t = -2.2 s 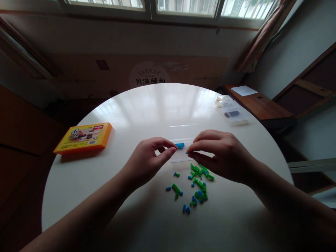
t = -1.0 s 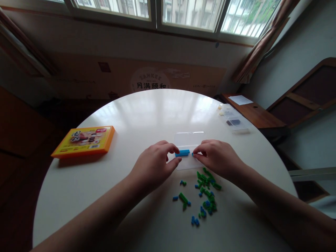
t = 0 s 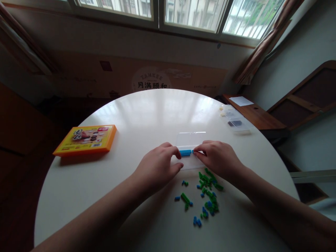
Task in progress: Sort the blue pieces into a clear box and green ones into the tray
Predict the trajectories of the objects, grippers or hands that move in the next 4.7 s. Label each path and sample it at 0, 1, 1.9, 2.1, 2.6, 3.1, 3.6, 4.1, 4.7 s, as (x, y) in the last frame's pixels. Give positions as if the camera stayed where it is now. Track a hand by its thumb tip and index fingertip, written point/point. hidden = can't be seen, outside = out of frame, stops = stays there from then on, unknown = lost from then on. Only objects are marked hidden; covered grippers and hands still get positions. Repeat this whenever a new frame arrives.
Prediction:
left hand: (183, 164)/(181, 160) (182, 164)/(178, 159) (182, 163)/(178, 159) (182, 164)/(178, 159) (182, 163)/(178, 159) (183, 163)/(178, 159) (183, 164)/(178, 159) (183, 185)/(181, 186) (178, 211)/(171, 209)
right hand: (197, 152)/(194, 153) (195, 151)/(193, 152) (195, 151)/(193, 152) (196, 151)/(194, 152) (196, 151)/(193, 152) (196, 151)/(194, 152) (200, 152)/(197, 153) (213, 187)/(211, 195) (225, 204)/(220, 216)

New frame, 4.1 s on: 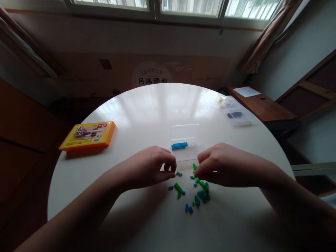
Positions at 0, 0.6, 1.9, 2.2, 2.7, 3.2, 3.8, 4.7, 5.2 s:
small blue piece: hidden hidden hidden hidden hidden hidden (208, 172) (203, 171) (191, 149)
left hand: (174, 176)/(172, 177) (168, 199)/(162, 198) (184, 213)/(185, 221) (185, 210)/(191, 213) (186, 198)/(195, 203) (187, 194)/(188, 203) (188, 186)/(189, 190) (178, 228)/(180, 213) unknown
right hand: (203, 177)/(200, 185) (213, 193)/(207, 204) (230, 178)/(213, 181) (228, 180)/(213, 183) (229, 182)/(216, 186) (218, 169)/(209, 173) (215, 171)/(212, 176) (207, 171)/(205, 175) (193, 150)/(191, 151)

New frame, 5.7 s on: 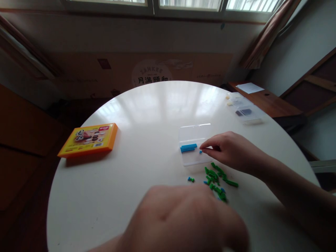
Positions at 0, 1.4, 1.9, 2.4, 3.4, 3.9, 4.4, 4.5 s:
small blue piece: (201, 152) (196, 148) (195, 148) (195, 148) (197, 148) hidden hidden hidden
small blue piece: (207, 201) (207, 201) (207, 201) (207, 201) (207, 201) (208, 201) (203, 165) (204, 157)
left hand: (184, 187)/(177, 188) (190, 162)/(180, 146) (190, 162)/(181, 145) (190, 162)/(180, 145) (191, 182)/(179, 183) (190, 181)/(176, 182) (193, 171)/(185, 171) (195, 167)/(190, 166)
right hand: (206, 151)/(200, 152) (201, 151)/(196, 152) (201, 151)/(195, 152) (200, 151)/(194, 152) (220, 181)/(212, 187) (218, 200)/(223, 205) (210, 170)/(206, 171) (209, 162)/(205, 161)

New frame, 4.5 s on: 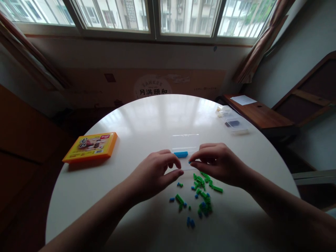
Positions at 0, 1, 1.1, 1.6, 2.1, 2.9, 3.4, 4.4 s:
small blue piece: (190, 163) (193, 155) (192, 156) (188, 159) (190, 162) (189, 158) (186, 157) (186, 156)
left hand: (182, 173)/(179, 172) (176, 158)/(176, 160) (175, 159)/(175, 159) (176, 162)/(178, 160) (176, 164)/(177, 162) (176, 166)/(177, 162) stops
right hand: (193, 168)/(190, 167) (193, 158)/(190, 156) (193, 157)/(191, 157) (190, 160)/(187, 160) (193, 161)/(186, 162) (196, 157)/(187, 157) stops

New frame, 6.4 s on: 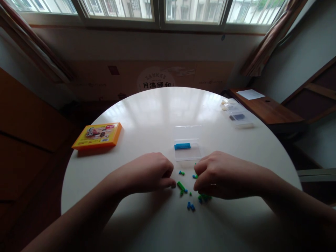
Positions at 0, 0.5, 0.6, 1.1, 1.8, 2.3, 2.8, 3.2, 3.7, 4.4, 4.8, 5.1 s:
short blue piece: (173, 186) hidden hidden hidden hidden (170, 168) hidden hidden hidden hidden hidden hidden
chunky blue piece: (193, 208) (192, 208) (193, 197) (197, 162) (195, 149) (194, 153) hidden hidden hidden (197, 214) stops
thin blue piece: (189, 206) (189, 206) (189, 206) (189, 206) (189, 206) (189, 206) (189, 206) (189, 206) (192, 179) (195, 147) (192, 147) (192, 148)
left hand: (174, 185)/(164, 186) (168, 182)/(165, 183) (166, 179)/(167, 183) (164, 177)/(168, 185) (167, 165)/(165, 174) (165, 165)/(167, 171) (165, 167)/(166, 174) (165, 164)/(169, 167) (164, 164)/(167, 171) (164, 157)/(165, 164) stops
right hand: (205, 189)/(210, 198) (200, 202)/(209, 208) (198, 203)/(208, 209) (202, 167)/(200, 169) (197, 149)/(194, 149) (198, 157)/(195, 158) (205, 208)/(214, 213) (193, 207)/(202, 204) (194, 203)/(199, 209) (197, 152)/(194, 153) (194, 148)/(191, 148) (195, 149)/(192, 151)

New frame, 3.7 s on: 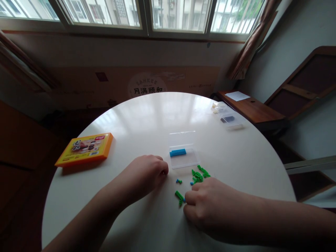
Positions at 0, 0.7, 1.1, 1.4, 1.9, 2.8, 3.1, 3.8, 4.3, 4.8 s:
short blue piece: hidden hidden hidden hidden hidden hidden hidden (173, 160) (179, 164) (189, 152)
thin blue piece: (190, 187) (191, 153) (188, 154) (187, 154) (186, 151) (185, 152) (185, 152) (181, 152) hidden hidden
left hand: (160, 175)/(164, 181) (161, 167)/(162, 175) (161, 167)/(163, 174) (161, 168)/(162, 175) (162, 169)/(163, 175) (161, 169)/(164, 175) (161, 169)/(164, 175) (171, 164)/(174, 164) (181, 167)/(174, 166) (172, 160)/(171, 160)
right hand: (195, 214)/(201, 220) (194, 159)/(190, 160) (190, 155)/(188, 155) (191, 155)/(189, 158) (191, 152)/(187, 153) (189, 151)/(186, 153) (189, 153)/(186, 154) (191, 152)/(184, 149) (185, 170)/(179, 167) (192, 152)/(189, 154)

